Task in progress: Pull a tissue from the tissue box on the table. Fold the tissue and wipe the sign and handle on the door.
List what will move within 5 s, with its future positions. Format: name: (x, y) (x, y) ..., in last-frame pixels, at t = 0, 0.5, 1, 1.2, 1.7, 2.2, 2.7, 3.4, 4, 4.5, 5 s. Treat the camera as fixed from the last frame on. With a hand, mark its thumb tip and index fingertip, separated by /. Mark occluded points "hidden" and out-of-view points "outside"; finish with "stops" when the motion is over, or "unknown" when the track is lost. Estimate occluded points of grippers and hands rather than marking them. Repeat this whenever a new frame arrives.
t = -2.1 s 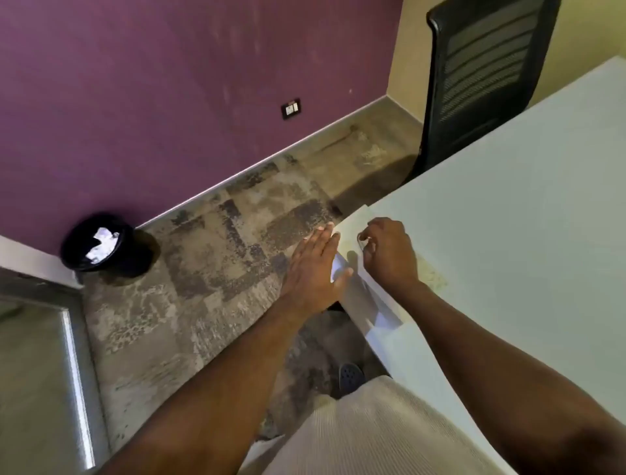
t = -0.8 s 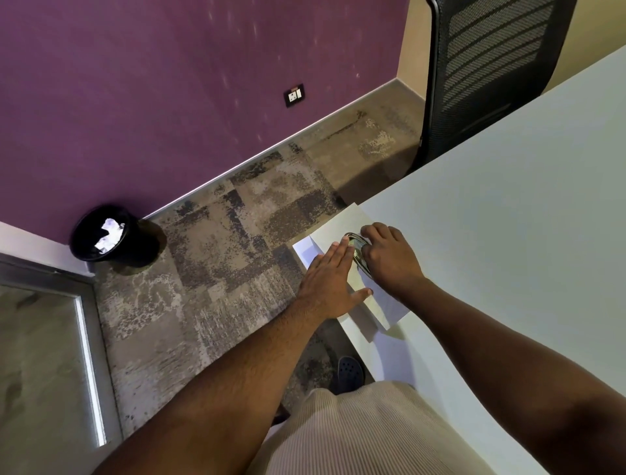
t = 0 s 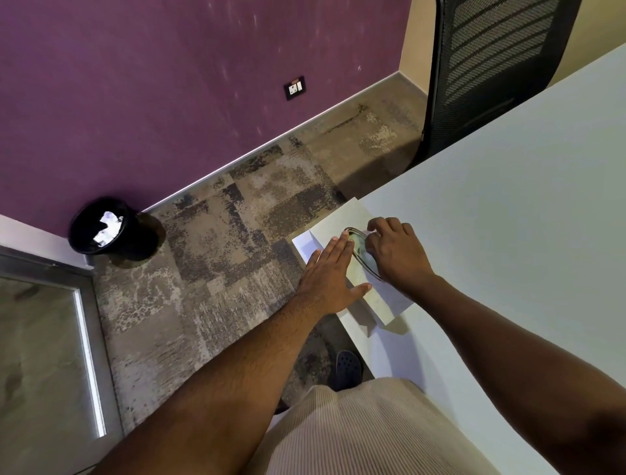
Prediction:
white tissue: hidden (369, 244) (371, 201) (341, 209) (218, 257) (8, 361) outside outside outside outside outside
left hand: (369, 281)/(348, 237) (370, 282)/(348, 237) (363, 276)/(348, 234) (319, 246)/(322, 231) (218, 263)/(217, 263) outside outside outside outside outside outside
right hand: (362, 256)/(372, 242) (368, 238)/(376, 231) (389, 176)/(388, 179) (363, 178)/(358, 184) (228, 216)/(224, 222) (20, 341)/(11, 342) outside outside outside outside outside

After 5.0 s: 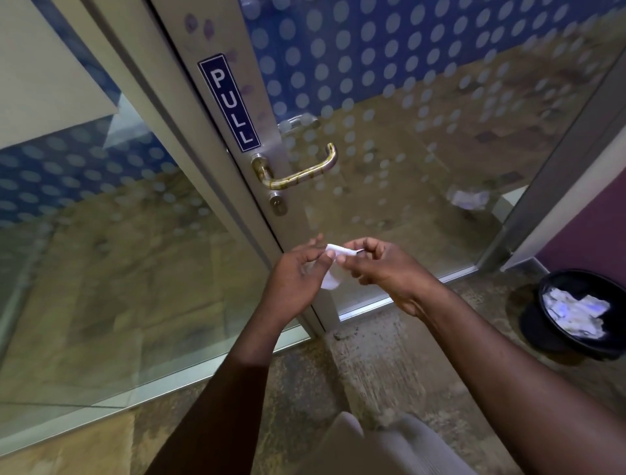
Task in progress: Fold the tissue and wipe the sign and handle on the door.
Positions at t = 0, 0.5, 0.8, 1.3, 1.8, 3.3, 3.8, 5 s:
white tissue: (335, 261) (304, 260) (265, 199) outside (194, 13) (209, 54) (211, 12) (241, 95)
left hand: (331, 252)/(338, 251) (288, 239)/(292, 245) (245, 177)/(242, 172) outside outside outside outside outside
right hand: (337, 258)/(342, 255) (304, 251)/(304, 243) (266, 190)/(264, 184) outside (203, 80)/(195, 11) (224, 107)/(209, 47) (233, 73)/(224, 15) (262, 142)/(243, 88)

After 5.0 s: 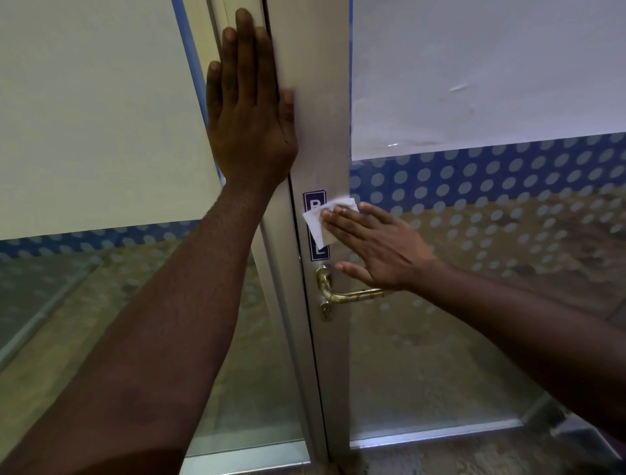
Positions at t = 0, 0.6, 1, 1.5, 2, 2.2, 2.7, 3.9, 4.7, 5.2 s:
white tissue: (326, 219) (314, 208) (322, 224) (326, 185) (331, 235) (334, 193) (330, 247) (337, 196) (308, 165) (306, 179)
left hand: (281, 85)/(251, 36) (279, 118)/(243, 84) (289, 127)/(255, 86) (290, 126)/(253, 87) (288, 124)/(251, 85) (286, 127)/(251, 88) (287, 123)/(254, 82) (287, 126)/(252, 85) (279, 128)/(250, 86) (269, 130)/(247, 92)
right hand: (334, 261)/(328, 213) (317, 255)/(317, 206) (328, 268)/(324, 221) (322, 232)/(329, 183) (335, 281)/(334, 233) (333, 237)/(340, 191) (339, 284)/(331, 241) (351, 218)/(340, 191) (326, 180)/(311, 163) (324, 190)/(313, 177)

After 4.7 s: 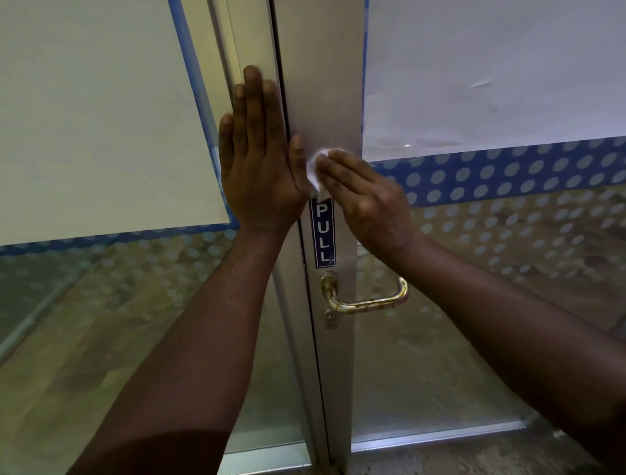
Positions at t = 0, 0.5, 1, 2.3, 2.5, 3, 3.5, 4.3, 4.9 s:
white tissue: (317, 169) (315, 185) (317, 157) (327, 268) (327, 257) (339, 267) (345, 248) (346, 268) (357, 247)
left hand: (287, 130)/(256, 84) (277, 133)/(252, 90) (273, 140)/(253, 93) (263, 143)/(253, 93) (263, 146)/(254, 96) (266, 142)/(255, 95) (266, 141)/(253, 95) (268, 143)/(254, 93) (296, 199)/(294, 163)
right hand: (336, 186)/(321, 168) (335, 197)/(323, 183) (334, 175)/(323, 157) (347, 274)/(323, 257) (353, 266)/(331, 248) (360, 278)/(340, 262) (373, 262)/(352, 245) (353, 287)/(339, 271) (359, 249)/(354, 238)

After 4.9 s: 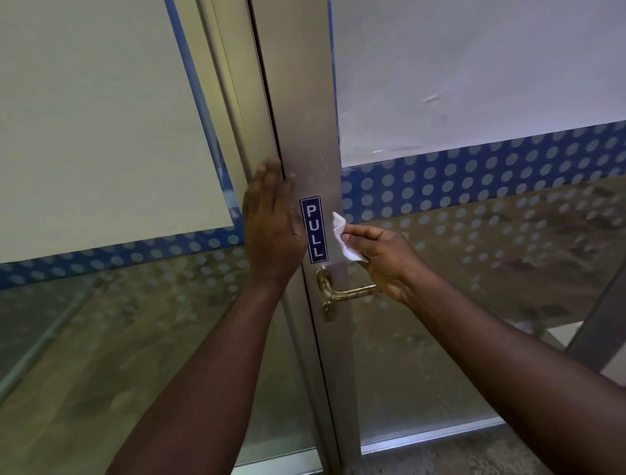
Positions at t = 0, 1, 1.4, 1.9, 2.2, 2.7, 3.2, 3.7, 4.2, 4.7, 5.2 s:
white tissue: (343, 238) (329, 272) (324, 280) (312, 275) (319, 269) (315, 276) (337, 270) (338, 271) (338, 271) (326, 272) (325, 274)
left hand: (289, 200)/(285, 171) (315, 273)/(311, 272) (317, 284)/(315, 286) (288, 288)/(292, 284) (272, 221)/(271, 213) (281, 134)/(268, 116) (287, 112)/(260, 80) (285, 113)/(253, 80) (289, 115)/(260, 80) (285, 114)/(251, 79) (286, 115)/(256, 78)
right hand: (345, 239)/(340, 231) (341, 264)/(344, 267) (345, 285)/(342, 269) (329, 269)/(325, 268) (331, 278)/(327, 272) (329, 271)/(329, 276) (330, 294)/(329, 296) (330, 274)/(329, 272) (332, 288)/(331, 290) (329, 296)/(327, 296) (320, 287)/(320, 283)

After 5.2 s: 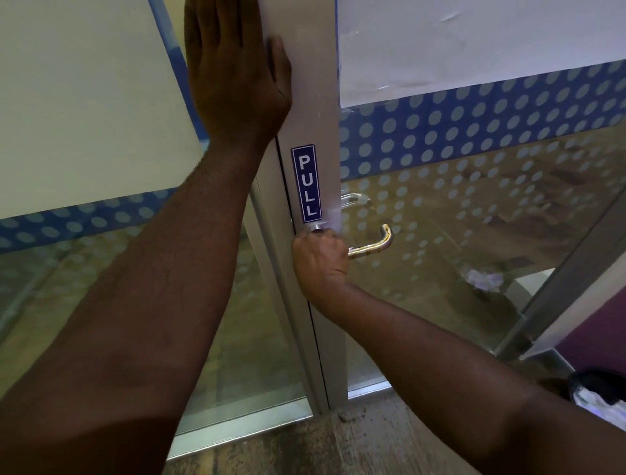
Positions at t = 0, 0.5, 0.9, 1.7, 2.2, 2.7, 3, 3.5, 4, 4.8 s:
white tissue: (320, 235) (319, 237) (328, 243) (326, 232) (329, 232) (321, 235) (324, 240) (317, 232) (332, 237) (358, 245)
left hand: (275, 32)/outside (270, 27)/outside (269, 32)/outside (263, 39)/outside (273, 42)/outside (274, 42)/outside (277, 44)/outside (269, 38)/outside stops
right hand: (315, 249)/(314, 245) (319, 254)/(319, 245) (326, 259)/(325, 251) (326, 255)/(323, 228) (324, 257)/(317, 225) (311, 264)/(305, 247) (313, 268)/(313, 265) (304, 240)/(312, 242) (314, 245)/(313, 239) (324, 262)/(322, 238)

